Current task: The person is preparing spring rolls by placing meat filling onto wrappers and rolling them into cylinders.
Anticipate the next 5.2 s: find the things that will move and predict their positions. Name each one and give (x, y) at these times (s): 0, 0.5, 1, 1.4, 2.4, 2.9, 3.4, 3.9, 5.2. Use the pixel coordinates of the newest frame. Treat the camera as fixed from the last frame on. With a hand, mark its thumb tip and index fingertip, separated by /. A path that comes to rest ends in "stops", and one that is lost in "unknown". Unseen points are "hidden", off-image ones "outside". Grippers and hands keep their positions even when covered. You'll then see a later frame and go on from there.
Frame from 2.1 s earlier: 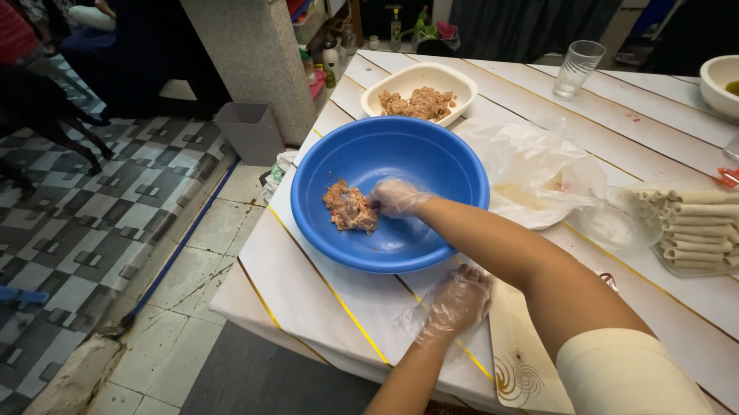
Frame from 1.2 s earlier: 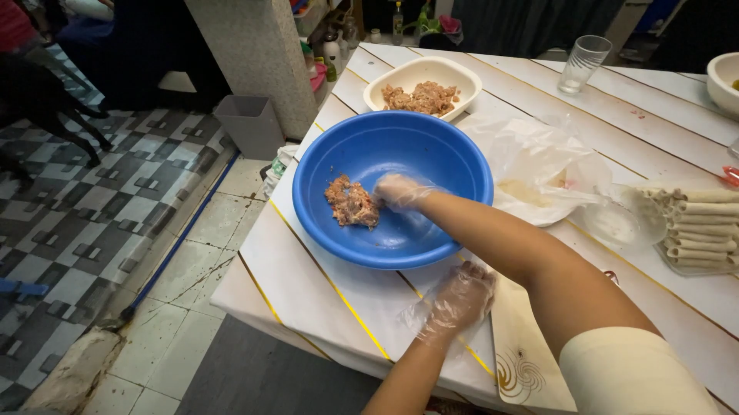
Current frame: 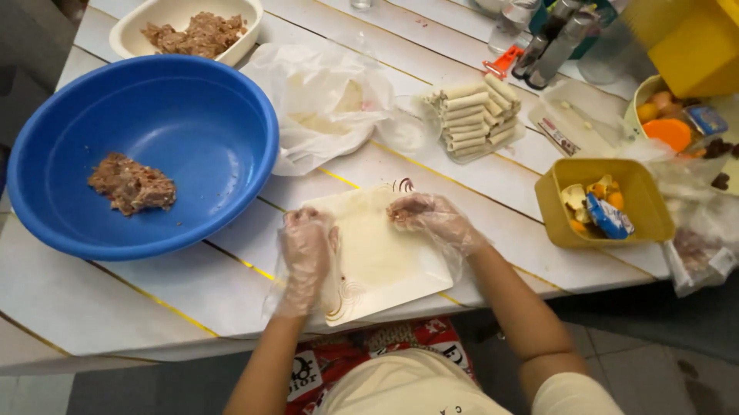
small portion of meat filling: (400, 213) (422, 199) (416, 208) (415, 210) (375, 243) (372, 250) (373, 249) (375, 251) (380, 249)
left hand: (337, 231)/(325, 219) (345, 208)/(340, 214) (339, 193)/(333, 208) (348, 212)/(339, 203) (344, 234)/(339, 215) (371, 260)/(368, 253) (373, 258)/(369, 252) stops
right hand: (400, 226)/(392, 206) (425, 209)/(418, 191) (420, 215)/(413, 200) (418, 215)/(411, 202) (382, 248)/(366, 240) (376, 256)/(372, 246) (383, 255)/(374, 245) (379, 255)/(377, 248) (387, 254)/(381, 244)

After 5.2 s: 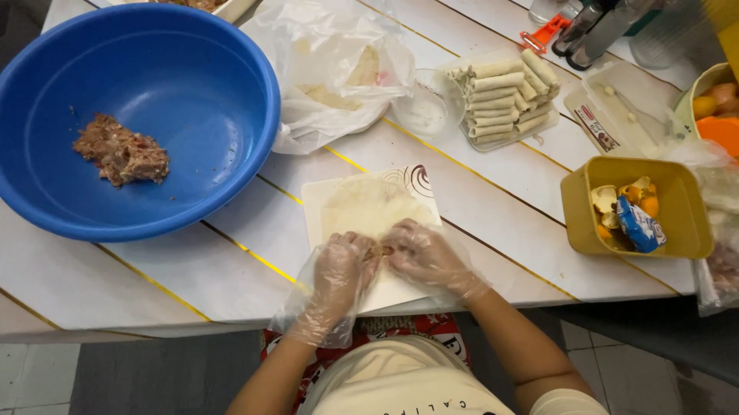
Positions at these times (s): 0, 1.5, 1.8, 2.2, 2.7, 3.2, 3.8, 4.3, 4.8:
right hand: (387, 258)/(382, 246) (380, 263)/(376, 244) (382, 260)/(381, 251) (385, 258)/(377, 247) (380, 264)/(374, 254) (381, 268)/(375, 261) (380, 267)/(372, 259) (379, 266)/(373, 255) (377, 266)/(370, 253)

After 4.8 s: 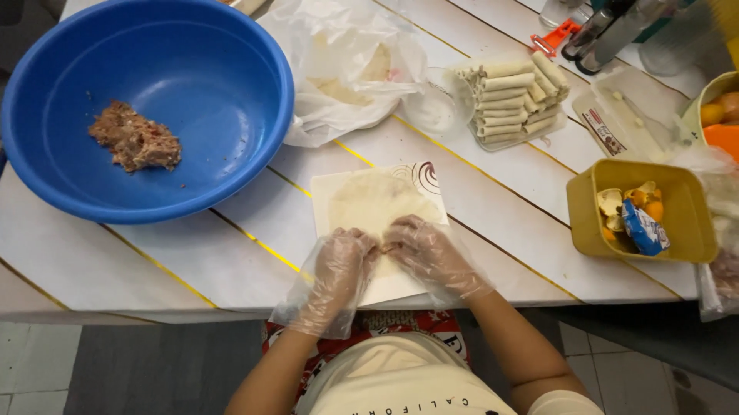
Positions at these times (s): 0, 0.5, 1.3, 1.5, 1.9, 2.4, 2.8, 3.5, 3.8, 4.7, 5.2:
thin pale spring roll wrapper: (378, 218) (378, 218) (381, 231) (388, 232) (389, 229) (389, 228) (388, 227) (396, 221) (400, 225) (380, 228) (381, 223)
left hand: (377, 254)/(377, 249) (374, 252)/(373, 248) (333, 263)/(327, 246) (364, 264)/(351, 247) (366, 267)/(367, 256) (369, 268)/(374, 251) (361, 255)/(364, 252) (363, 233)/(376, 221) (394, 177)/(403, 176) (354, 194)/(356, 178) (362, 243)/(373, 233)
right hand: (385, 258)/(378, 244) (393, 245)/(385, 237) (344, 203)/(347, 206) (367, 206)/(367, 207) (382, 207)/(372, 203) (380, 201)/(369, 192) (395, 189)/(379, 189) (420, 190)/(421, 180) (415, 194)/(411, 178) (381, 213)/(376, 201) (382, 205)/(377, 193)

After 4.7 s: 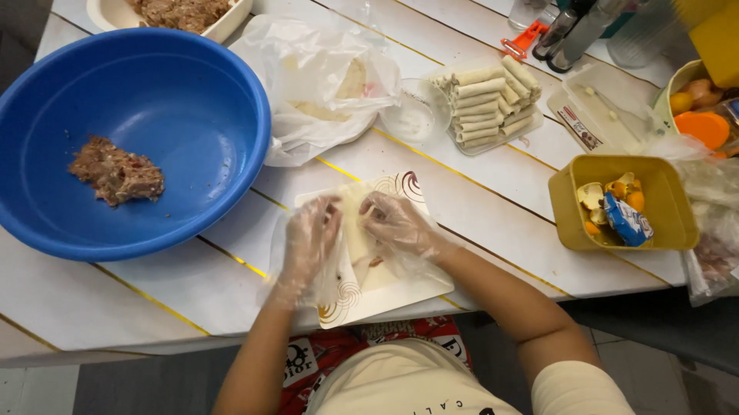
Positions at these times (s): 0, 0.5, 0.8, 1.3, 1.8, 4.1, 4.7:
left hand: (338, 211)/(338, 194) (349, 259)/(359, 248) (353, 265)/(360, 259) (356, 261)/(356, 249) (348, 261)/(352, 247) (356, 266)/(356, 265) (354, 266)/(356, 266)
right hand: (365, 228)/(360, 216) (365, 220)/(361, 207) (371, 211)/(364, 201) (383, 208)/(370, 212) (425, 153)/(408, 135) (395, 211)/(374, 200) (428, 140)/(416, 130)

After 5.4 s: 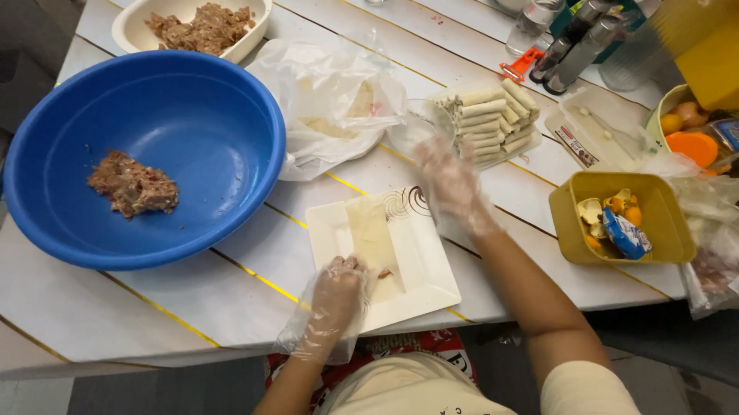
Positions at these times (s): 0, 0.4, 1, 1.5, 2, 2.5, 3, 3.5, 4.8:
right hand: (450, 153)/(427, 143) (419, 160)/(412, 159) (435, 164)/(411, 153) (418, 170)/(405, 153) (373, 225)/(356, 221) (443, 159)/(426, 139) (416, 195)/(381, 210) (407, 216)/(391, 206) (443, 163)/(414, 163)

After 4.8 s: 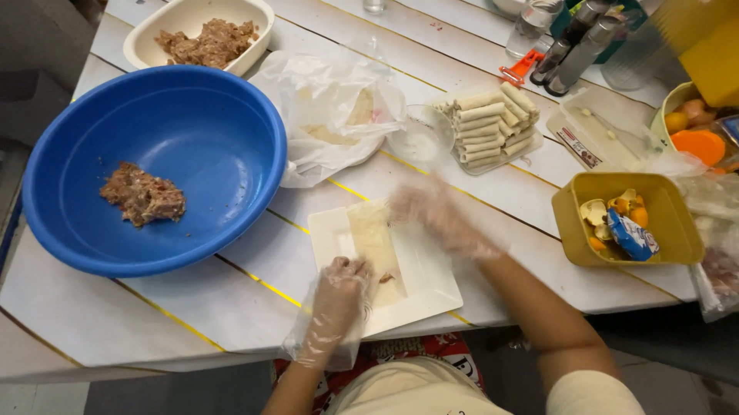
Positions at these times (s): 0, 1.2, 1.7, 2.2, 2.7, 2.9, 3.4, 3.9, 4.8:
left hand: (366, 282)/(372, 273) (372, 300)/(374, 299) (368, 280)/(368, 282) (371, 281)/(370, 279) (376, 277)/(371, 280) (379, 272)/(372, 274) (372, 284)/(376, 283) (365, 279)/(369, 286) (370, 274)/(366, 277)
right hand: (443, 169)/(414, 169) (397, 260)/(381, 263) (409, 289)/(386, 270) (396, 288)/(395, 280) (395, 278)/(397, 276) (392, 275)/(396, 274) (388, 275)/(395, 262) (388, 283)/(384, 273) (373, 275)/(375, 270)

